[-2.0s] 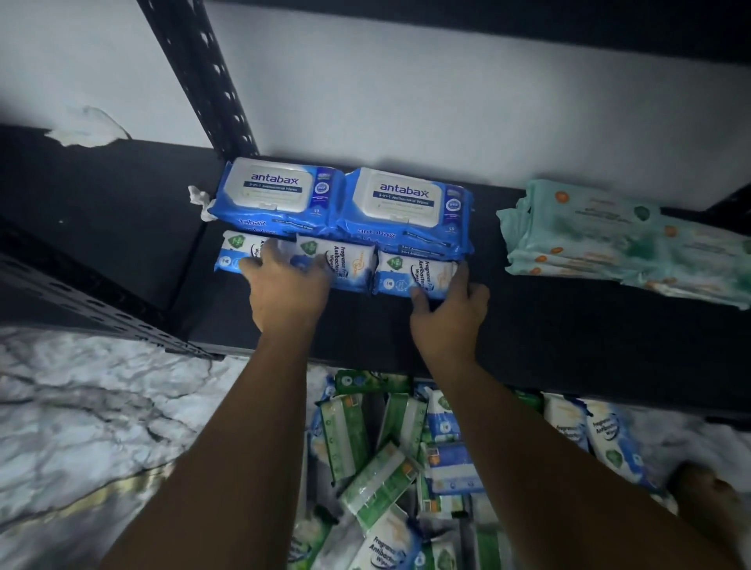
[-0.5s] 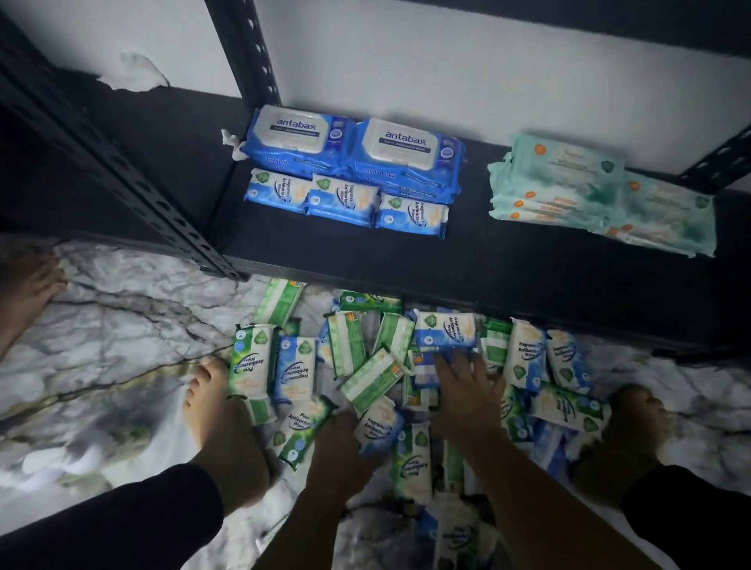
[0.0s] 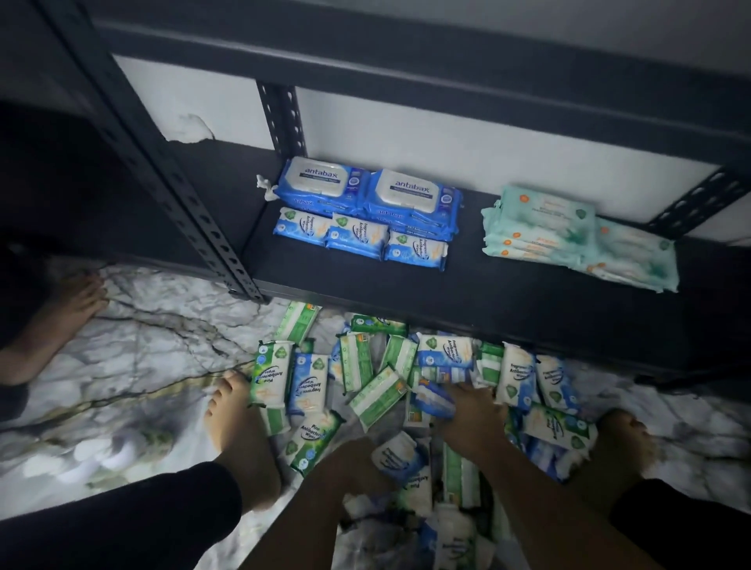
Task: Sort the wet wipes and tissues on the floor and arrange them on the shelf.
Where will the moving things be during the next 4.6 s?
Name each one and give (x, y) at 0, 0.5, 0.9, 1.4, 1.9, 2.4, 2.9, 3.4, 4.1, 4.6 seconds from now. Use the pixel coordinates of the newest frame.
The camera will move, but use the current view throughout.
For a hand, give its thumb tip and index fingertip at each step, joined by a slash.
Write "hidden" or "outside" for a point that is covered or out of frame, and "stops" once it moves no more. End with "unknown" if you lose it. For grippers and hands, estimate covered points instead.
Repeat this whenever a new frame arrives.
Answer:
small blue and white wipes pack: (399, 457) (404, 447) (398, 422) (373, 389) (317, 259) (299, 219) stops
small blue and white wipes pack: (435, 400) (482, 423) (490, 440) (466, 387) (408, 290) (410, 252) (415, 247) stops
left hand: (422, 482)/(416, 449) (395, 468)/(391, 435) (375, 424)/(372, 400) (348, 377)/(341, 354) (288, 242)/(280, 228) (270, 213)/(275, 201) (299, 216)/(282, 212) (320, 267)/(289, 240) (409, 394)/(403, 369) (444, 362)/(432, 322)
right hand: (438, 421)/(441, 392) (493, 435)/(507, 393) (498, 451)/(521, 421) (477, 394)/(503, 382) (418, 285)/(439, 286) (416, 247)/(435, 250) (428, 242)/(440, 244) (470, 302)/(477, 298) (542, 420)/(542, 410) (509, 361)/(520, 365)

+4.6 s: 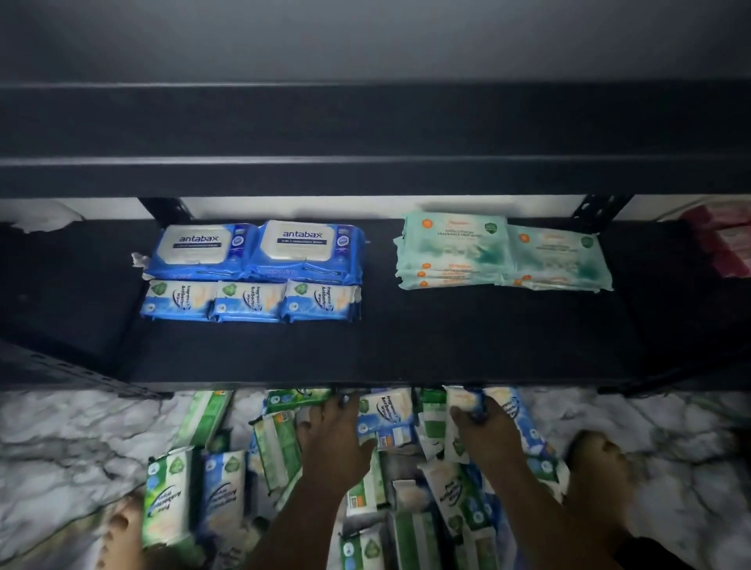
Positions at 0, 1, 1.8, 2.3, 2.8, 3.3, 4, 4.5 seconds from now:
small blue and white wipes pack: (383, 410) (297, 437) (188, 343) (180, 336) (172, 339) stops
small blue and white wipes pack: (462, 421) (374, 450) (266, 334) (250, 338) stops
left hand: (376, 430)/(355, 382) (282, 457)/(267, 406) (161, 345)/(151, 324) (147, 341)/(137, 328) (156, 347)/(126, 337) (322, 438)/(333, 422) (337, 441)/(343, 386) (324, 438)/(333, 394)
right hand: (450, 409)/(465, 410) (389, 450)/(389, 441) (280, 334)/(293, 333) (260, 340)/(277, 354) (256, 336)/(270, 343) (400, 438)/(389, 436) (372, 427)/(412, 400) (392, 432)/(392, 449)

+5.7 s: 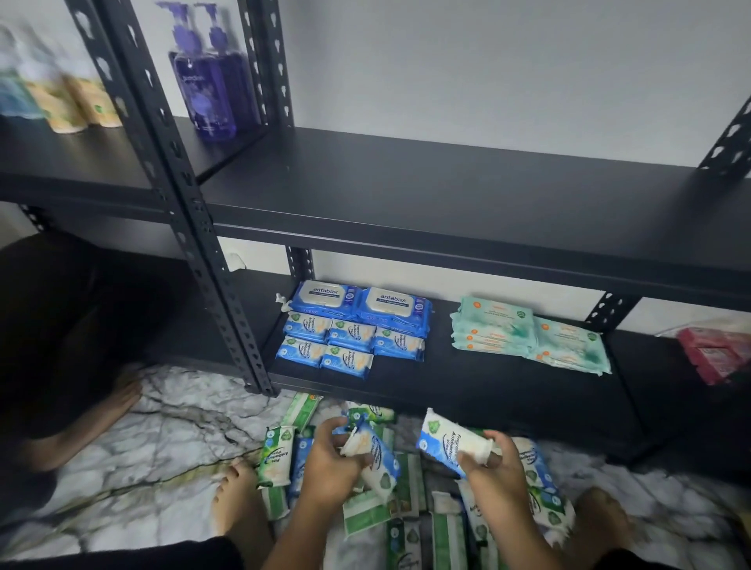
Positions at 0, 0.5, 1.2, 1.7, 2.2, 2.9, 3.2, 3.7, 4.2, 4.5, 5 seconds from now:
small blue and white wipes pack: (372, 458) (362, 450) (346, 358) stops
small blue and white wipes pack: (454, 442) (429, 410) (399, 376) (393, 372) stops
small blue and white wipes pack: hidden hidden hidden hidden hidden hidden (562, 544) (562, 544) (557, 567) (559, 556) (626, 461)
left hand: (372, 457)/(353, 424) (376, 436)/(359, 417) (344, 353)/(330, 343) (337, 343)/(325, 349) (355, 365)/(348, 354) (384, 420)/(388, 421) (437, 491)/(441, 489) (511, 477)/(504, 469) (553, 464)/(519, 459) (557, 474)/(525, 456) (529, 470)/(517, 457)
right hand: (460, 456)/(476, 433) (445, 405)/(459, 394) (410, 374)/(420, 371) (408, 370)/(408, 376) (394, 377)/(413, 368) (508, 444)/(503, 437) (590, 503)/(587, 504) (575, 505)/(587, 511) (633, 544)/(620, 549) (675, 547)/(665, 545) (601, 449)/(633, 461)

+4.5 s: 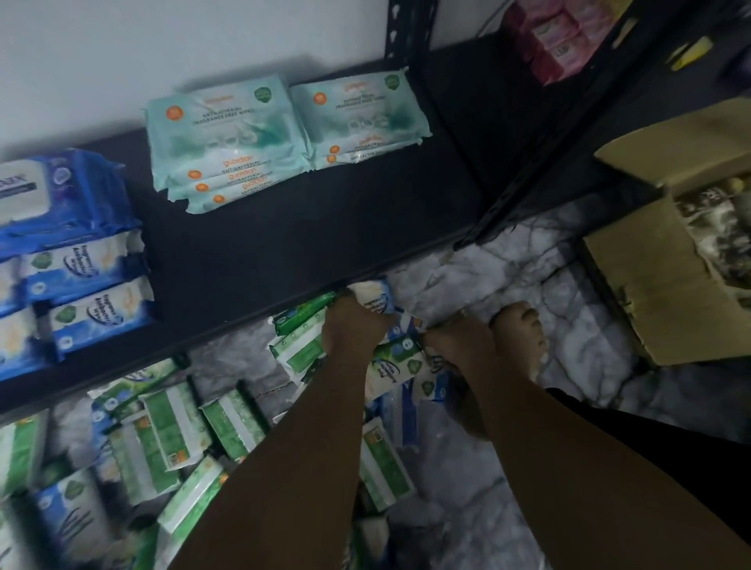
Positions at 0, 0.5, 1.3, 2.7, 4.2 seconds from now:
small blue and white wipes pack: (375, 301) (344, 348) outside outside outside
small blue and white wipes pack: (432, 376) (465, 290) (82, 477) (99, 311) (98, 314)
small blue and white wipes pack: (74, 517) (74, 517) (74, 517) (74, 517) (29, 533)
small blue and white wipes pack: (102, 435) (102, 435) (102, 435) (102, 435) (52, 465)
left hand: (402, 313)/(365, 305) (352, 365)/(332, 357) outside outside (103, 521)/(60, 540)
right hand: (530, 304)/(520, 306) (431, 289)/(475, 274) (132, 467)/(152, 424) (119, 304)/(142, 292) (87, 477)/(93, 454)

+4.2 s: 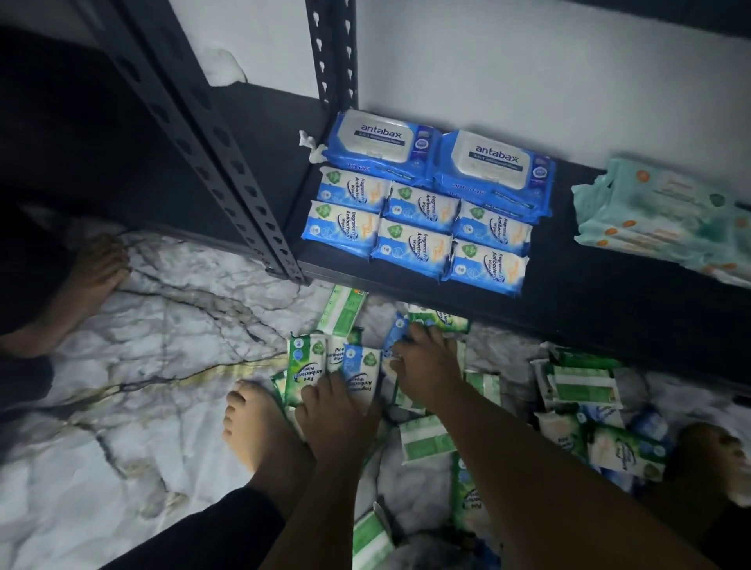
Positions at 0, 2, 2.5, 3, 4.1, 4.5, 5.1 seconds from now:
small blue and white wipes pack: (360, 373) (520, 451) (520, 451) (520, 451) (538, 426) (590, 442) (598, 442)
small blue and white wipes pack: (397, 341) (518, 378) (518, 378) (518, 378) (518, 378) (528, 361) (521, 381)
green and white pine wipes pack: (305, 367) (305, 367) (305, 367) (385, 435) hidden hidden hidden
green and white pine wipes pack: hidden hidden hidden (543, 510) (536, 532) (534, 540) (534, 540)

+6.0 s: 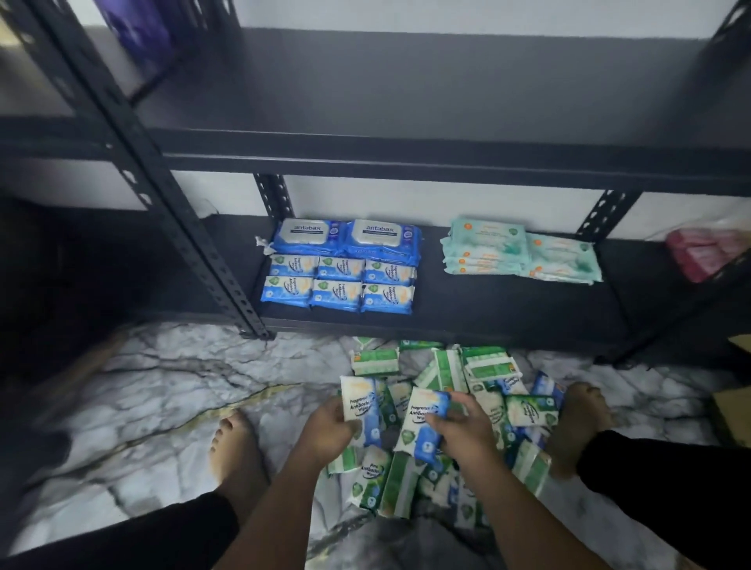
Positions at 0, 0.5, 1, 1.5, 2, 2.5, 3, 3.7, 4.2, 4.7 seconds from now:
small blue and white wipes pack: (422, 424) (363, 395) (312, 362) stops
small blue and white wipes pack: (360, 409) (309, 379) (283, 360) stops
small blue and white wipes pack: (510, 385) (510, 385) (510, 385) (510, 385) (510, 385) (510, 385) (510, 385) (527, 390) (541, 355) (449, 371)
small blue and white wipes pack: (546, 388) (546, 388) (546, 388) (546, 388) (546, 388) (546, 388) (546, 388) (553, 388) (573, 374) (491, 382)
left hand: (356, 427)/(357, 405) (297, 399)/(302, 351) (271, 368)/(276, 337) (276, 368)/(270, 341) (366, 398)/(364, 380) (463, 394)/(467, 371) (503, 379)/(515, 364) (515, 387)/(531, 371) (550, 371)/(548, 349) (475, 352)/(449, 343)
right hand: (423, 420)/(440, 399) (366, 398)/(379, 371) (313, 365)/(323, 345) (318, 360)/(334, 340) (454, 392)/(456, 386) unknown

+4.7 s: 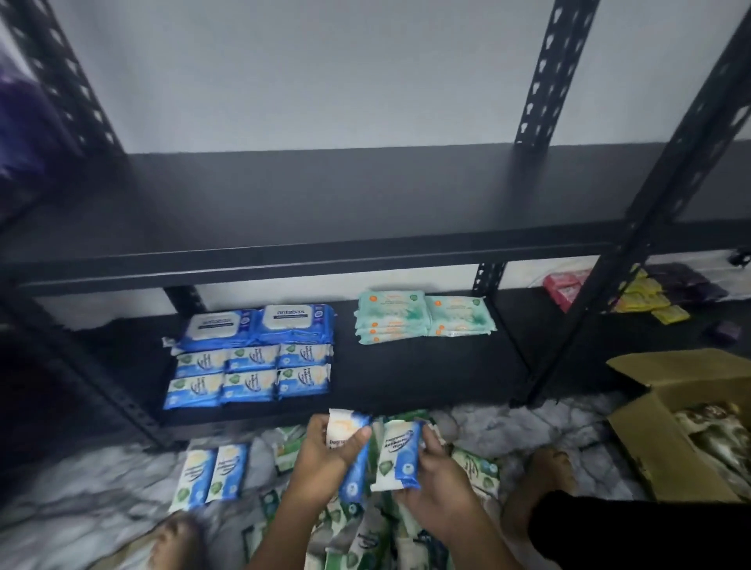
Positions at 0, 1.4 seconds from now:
small blue and white wipes pack: (350, 452) (186, 482)
small blue and white wipes pack: (398, 454) (262, 497)
left hand: (369, 428)/(347, 423) (189, 487)/(176, 456)
right hand: (408, 443)/(400, 425) (267, 503)/(266, 467)

